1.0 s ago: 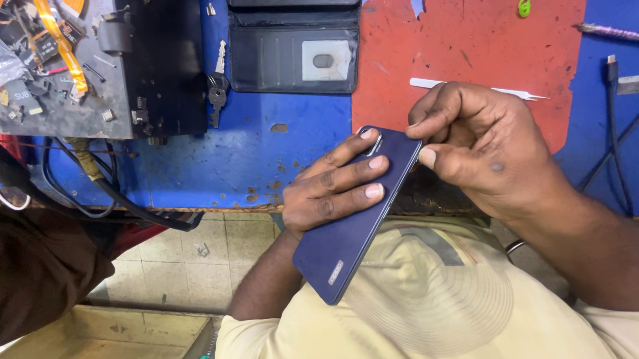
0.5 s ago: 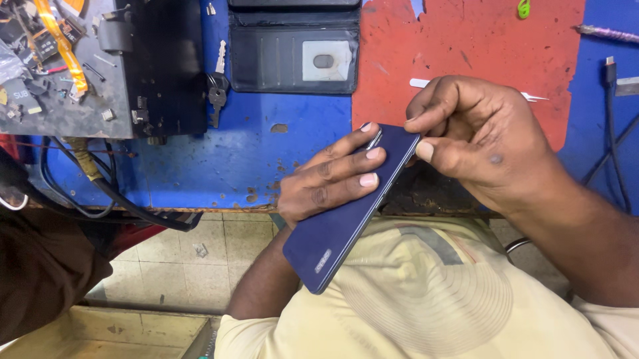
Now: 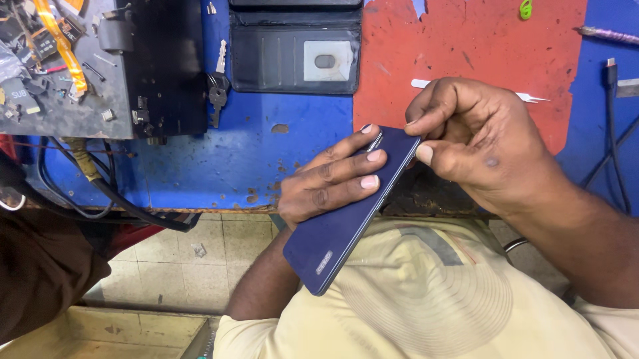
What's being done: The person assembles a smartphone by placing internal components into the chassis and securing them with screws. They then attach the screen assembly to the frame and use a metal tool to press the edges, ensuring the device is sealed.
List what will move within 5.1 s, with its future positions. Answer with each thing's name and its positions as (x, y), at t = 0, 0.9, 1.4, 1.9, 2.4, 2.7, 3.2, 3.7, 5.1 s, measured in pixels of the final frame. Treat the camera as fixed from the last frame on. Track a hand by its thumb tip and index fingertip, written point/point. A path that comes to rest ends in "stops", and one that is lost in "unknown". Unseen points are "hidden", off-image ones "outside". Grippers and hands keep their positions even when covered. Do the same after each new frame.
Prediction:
dark blue smartphone: (352, 208) (349, 202) (345, 199) (345, 198) (339, 185) (340, 186) (336, 175) (326, 161) outside
left hand: (371, 206)/(376, 180) (364, 200)/(371, 175) (356, 199)/(368, 172) (363, 197)/(371, 170) (335, 181)/(363, 159) (348, 178)/(366, 159) (352, 173)/(362, 151) (327, 179)/(347, 142) outside
right hand: (420, 152)/(422, 139) (419, 151)/(418, 136) (414, 151)/(416, 132) (414, 153)/(416, 133) (414, 142)/(415, 129) (414, 144)/(413, 128) (414, 144)/(415, 130) (424, 162)/(426, 133) outside

